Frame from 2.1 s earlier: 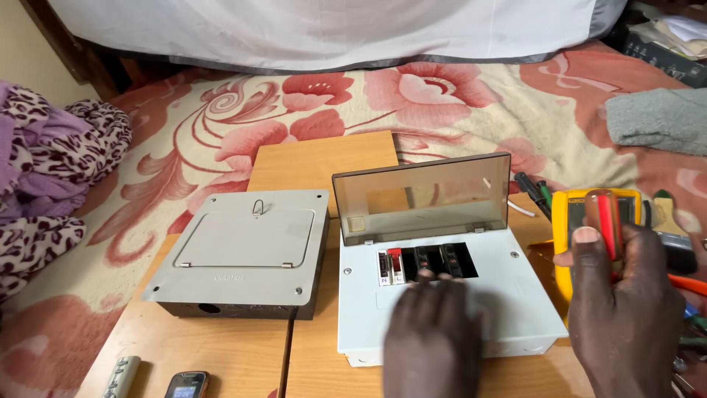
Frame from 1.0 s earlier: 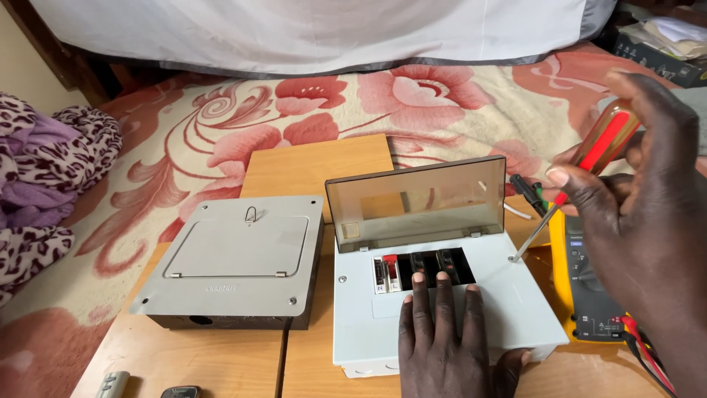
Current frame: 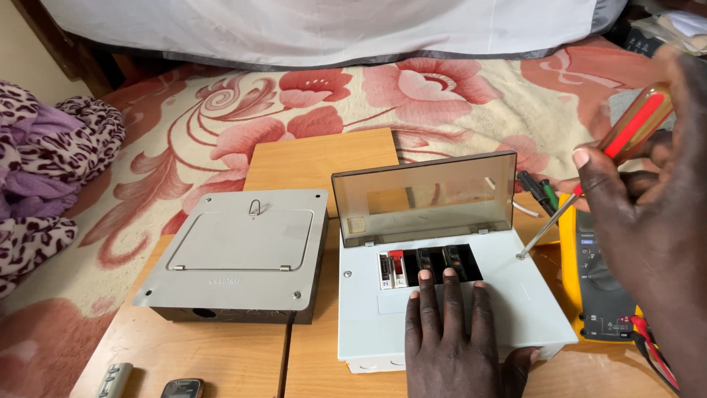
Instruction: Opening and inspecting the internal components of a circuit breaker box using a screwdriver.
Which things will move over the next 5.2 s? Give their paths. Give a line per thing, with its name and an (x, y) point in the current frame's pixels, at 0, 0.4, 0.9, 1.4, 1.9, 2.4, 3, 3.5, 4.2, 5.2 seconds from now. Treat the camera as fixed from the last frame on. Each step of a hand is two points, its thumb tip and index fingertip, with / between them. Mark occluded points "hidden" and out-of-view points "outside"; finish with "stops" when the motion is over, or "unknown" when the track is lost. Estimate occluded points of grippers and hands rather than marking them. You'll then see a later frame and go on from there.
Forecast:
red-handled screwdriver: (589, 177) (572, 179) (573, 182) (586, 189) (586, 188) (585, 183) (567, 172) (559, 165) (571, 162) (567, 163)
right hand: (583, 155)/(662, 65) (555, 149)/(593, 102) (565, 143)/(589, 104) (612, 126)/(613, 110) (611, 123)/(606, 103) (627, 126)/(658, 72) (532, 214)/(533, 206) (521, 212)/(529, 209) (543, 218)/(527, 207) (525, 208)/(544, 204)

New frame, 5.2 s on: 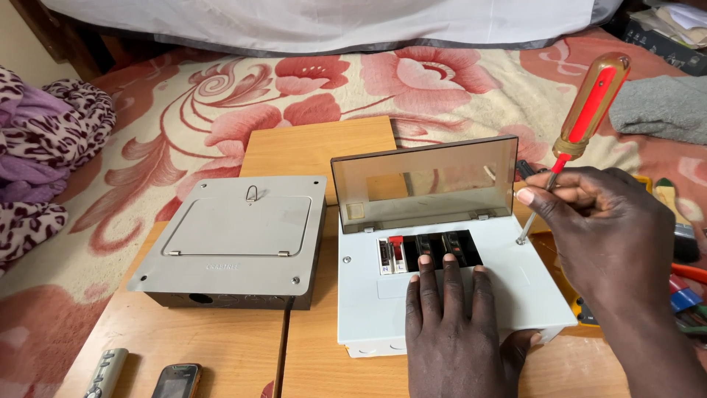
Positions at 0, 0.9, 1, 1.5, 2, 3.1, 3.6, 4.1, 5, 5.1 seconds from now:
red-handled screwdriver: (569, 147) (584, 141) (589, 146) (561, 139) (606, 124) (617, 128) (589, 140) (586, 133) (575, 134) (568, 127)
left hand: (540, 329)/(477, 268) (549, 328)/(477, 270) (550, 319)/(481, 277) (527, 249)/(524, 238) (522, 238)/(522, 232) (523, 240)/(520, 245) (517, 239)/(520, 242) (522, 238)/(521, 244) (521, 241)/(520, 236) (522, 239)/(518, 250)
right hand: (526, 193)/(544, 188) (548, 190)/(529, 174) (526, 187)/(524, 182) (541, 193)/(539, 176) (564, 174)/(557, 165) (569, 171)/(585, 172) (539, 184)/(568, 181) (556, 186)/(543, 178) (541, 189)/(555, 178) (548, 191)/(541, 169)

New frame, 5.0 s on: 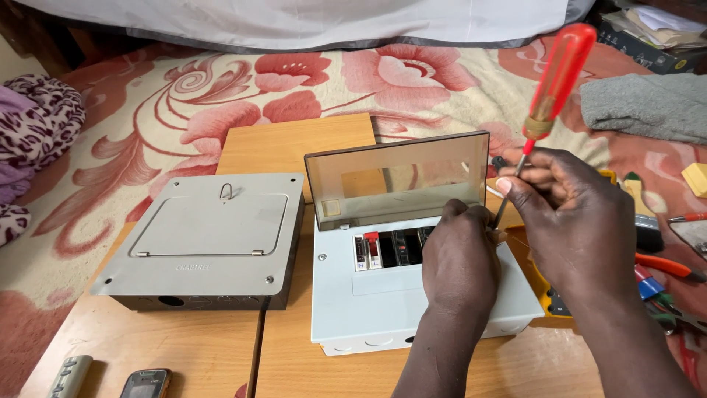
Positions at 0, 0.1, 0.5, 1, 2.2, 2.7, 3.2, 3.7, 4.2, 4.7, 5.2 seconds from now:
red-handled screwdriver: (537, 127) (530, 121) (575, 111) (554, 118) (315, 172) (303, 172) (262, 159) (252, 169) (256, 174) (249, 174) (243, 136)
left hand: (490, 235)/(490, 230) (491, 233)/(488, 244) (499, 229)/(487, 235) (390, 215)/(404, 207) (308, 251)/(318, 242) (309, 247)/(321, 237) (305, 245)/(322, 236) (309, 239)/(317, 242) (306, 251)/(325, 236) (304, 242)/(319, 247) (300, 261)/(323, 237)
right hand: (506, 182)/(519, 171) (512, 184)/(506, 162) (540, 159)/(530, 154) (510, 160)/(503, 165) (299, 211)/(309, 206) (297, 210)/(296, 207) (226, 144)/(236, 79) (223, 136)/(210, 97) (244, 107)/(221, 108) (230, 102)/(209, 107) (207, 104)/(190, 104)

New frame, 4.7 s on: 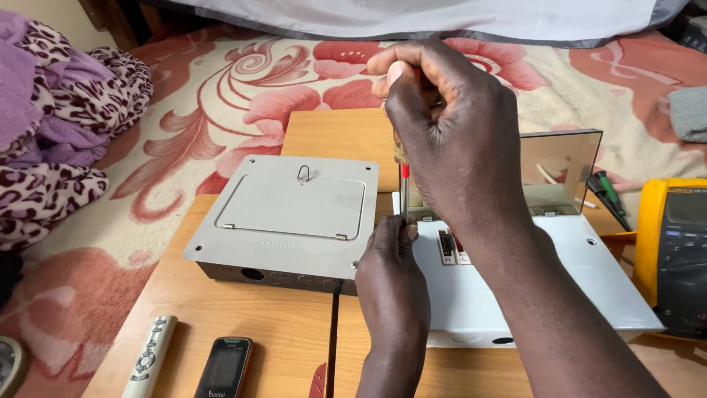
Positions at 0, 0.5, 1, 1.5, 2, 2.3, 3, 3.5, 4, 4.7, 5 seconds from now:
red-handled screwdriver: (402, 153) (403, 112) (385, 149) (399, 149) (407, 150) (405, 151) (408, 146) (398, 151) (396, 148) (403, 148) (403, 147)
left hand: (401, 230)/(414, 236) (393, 249)/(417, 227) (392, 241)/(413, 221) (395, 234)/(408, 246) (404, 234)/(417, 239) (402, 231)/(417, 242) (412, 228)/(411, 245) (403, 252)/(407, 242) (407, 254)/(409, 237) (406, 256)/(411, 230) (405, 257)/(410, 228)
right hand: (403, 75)/(373, 80) (377, 76)/(352, 75) (379, 65)/(355, 80) (386, 189)/(386, 188) (398, 198)/(393, 181) (403, 200)/(391, 187) (407, 108)/(423, 34) (367, 94)/(365, 65) (383, 83)/(366, 56) (367, 73)/(368, 76) (401, 62)/(364, 76)

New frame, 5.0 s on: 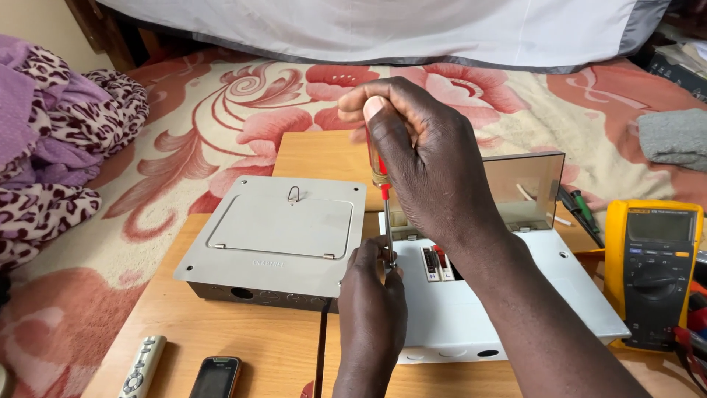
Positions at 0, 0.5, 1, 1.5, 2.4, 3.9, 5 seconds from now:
red-handled screwdriver: (381, 177) (384, 181) (372, 181) (365, 180) (368, 185) (375, 179) (384, 183)
left hand: (390, 275)/(395, 247) (391, 274)/(397, 251) (395, 269)/(397, 251) (394, 269)/(394, 254) (394, 268)/(396, 255) (394, 253)/(400, 263) (395, 261)/(395, 259)
right hand: (377, 104)/(346, 114) (383, 106)/(352, 128) (339, 121)/(326, 95) (345, 125)/(327, 95) (339, 124)/(322, 99) (330, 121)/(334, 107) (356, 91)/(349, 137)

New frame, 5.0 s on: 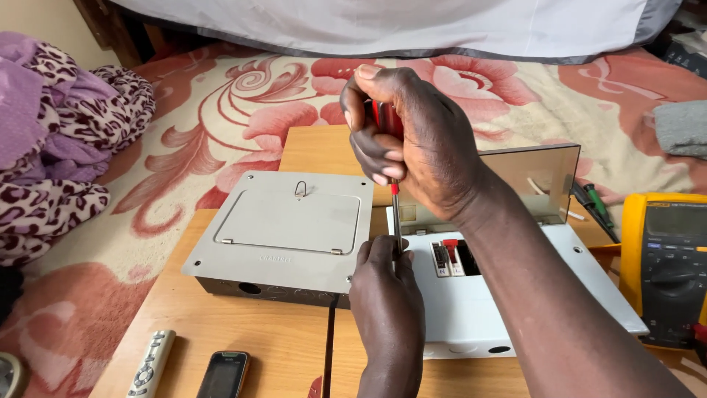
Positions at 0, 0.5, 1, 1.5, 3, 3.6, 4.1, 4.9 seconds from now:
red-handled screwdriver: (393, 175) (396, 170) (392, 183) (385, 190) (382, 172) (375, 172) (380, 176) (566, 230)
right hand: (364, 79)/(357, 128) (392, 44)/(371, 108) (355, 89)/(359, 145) (334, 101)/(332, 165) (372, 98)/(341, 112) (366, 99)/(329, 112) (370, 97)/(342, 106) (548, 139)/(552, 106)

